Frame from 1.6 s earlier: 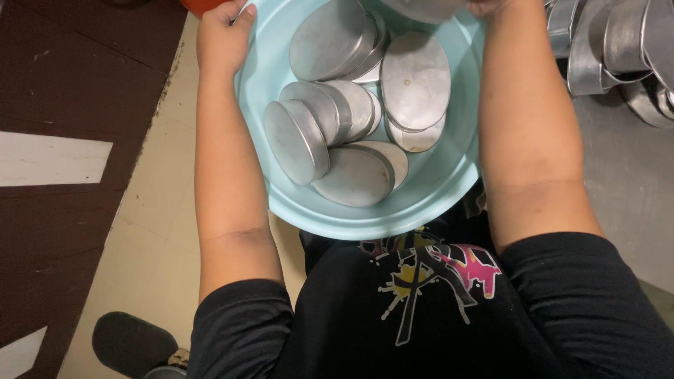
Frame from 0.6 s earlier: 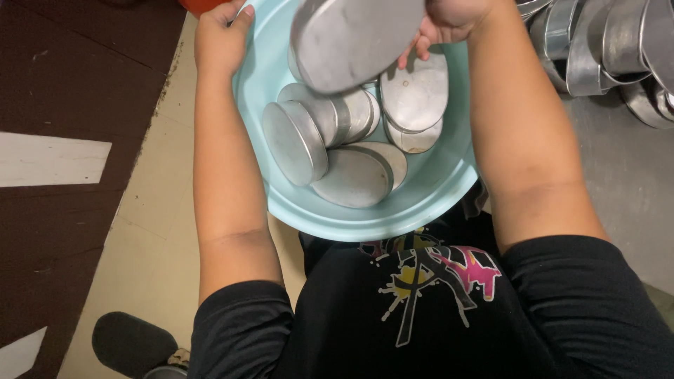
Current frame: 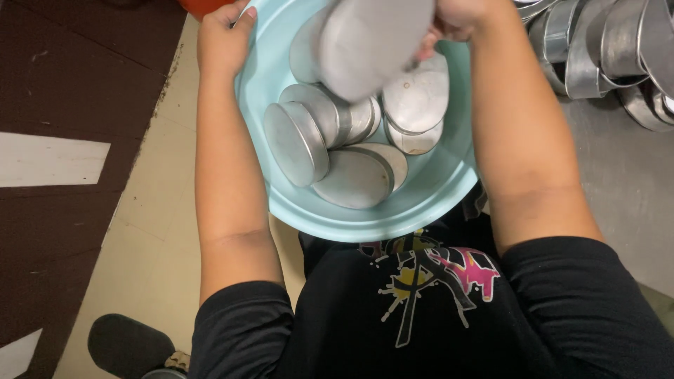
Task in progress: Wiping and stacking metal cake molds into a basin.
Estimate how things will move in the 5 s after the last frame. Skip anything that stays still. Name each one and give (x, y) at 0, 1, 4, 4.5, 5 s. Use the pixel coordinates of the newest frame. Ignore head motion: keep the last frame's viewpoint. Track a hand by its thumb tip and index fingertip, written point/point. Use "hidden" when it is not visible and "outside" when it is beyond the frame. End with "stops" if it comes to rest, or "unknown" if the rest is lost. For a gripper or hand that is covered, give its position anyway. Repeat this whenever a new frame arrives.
shallow oval metal mold: (374, 42) (422, 109) (423, 125) stops
right hand: outside/(391, 33) (381, 69)/(426, 71) unknown

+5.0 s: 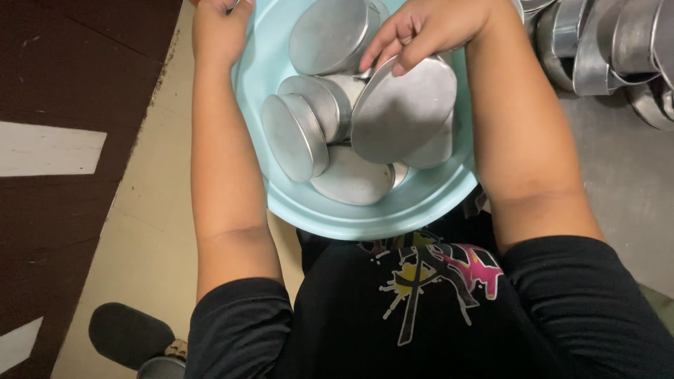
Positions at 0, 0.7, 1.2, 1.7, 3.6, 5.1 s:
light blue plastic basin: (358, 106) (358, 103) (365, 104) (372, 99) stops
oval metal cake mold: (402, 108) (406, 83) (416, 43) outside (427, 70) (427, 70)
right hand: (400, 71)/(364, 69) (402, 47)/(386, 51) unknown

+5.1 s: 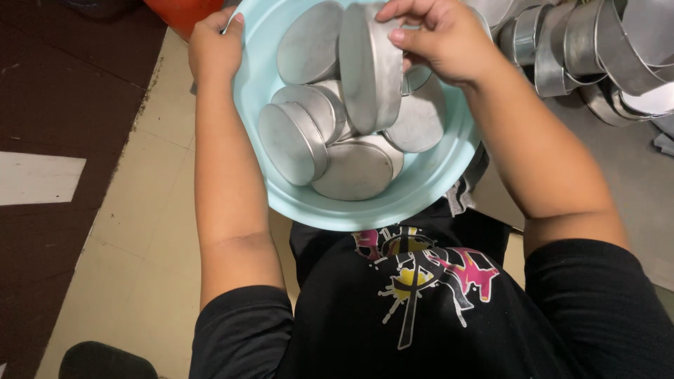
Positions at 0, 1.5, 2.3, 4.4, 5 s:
oval metal mold with stained base: (371, 68) (382, 114) (400, 133) (412, 130) (412, 130)
deep oval metal mold: (648, 29) (648, 29) (648, 29) (558, 68) (477, 65)
right hand: (393, 37)/(384, 20) (372, 88)/(365, 71) (389, 134)/(373, 109) (630, 68)/(643, 42) (502, 102)/(499, 77)

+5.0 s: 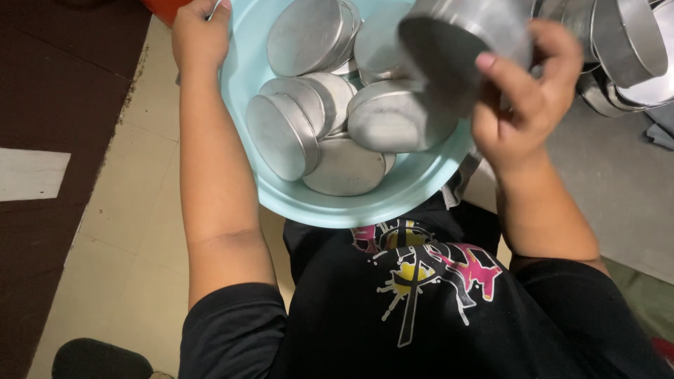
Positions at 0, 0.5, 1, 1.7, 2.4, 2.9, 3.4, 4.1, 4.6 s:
deep oval metal mold: (463, 51) (412, 35) (398, 26) (391, 23) (385, 26) stops
large round metal cake mold: (630, 40) (630, 40) (630, 40) (630, 40) (630, 40) (620, 15) (620, 19) (453, 59) (433, 49)
right hand: (488, 88)/(484, 61) (428, 66)/(407, 54) (397, 66)/(375, 41) (390, 62)/(390, 30) unknown

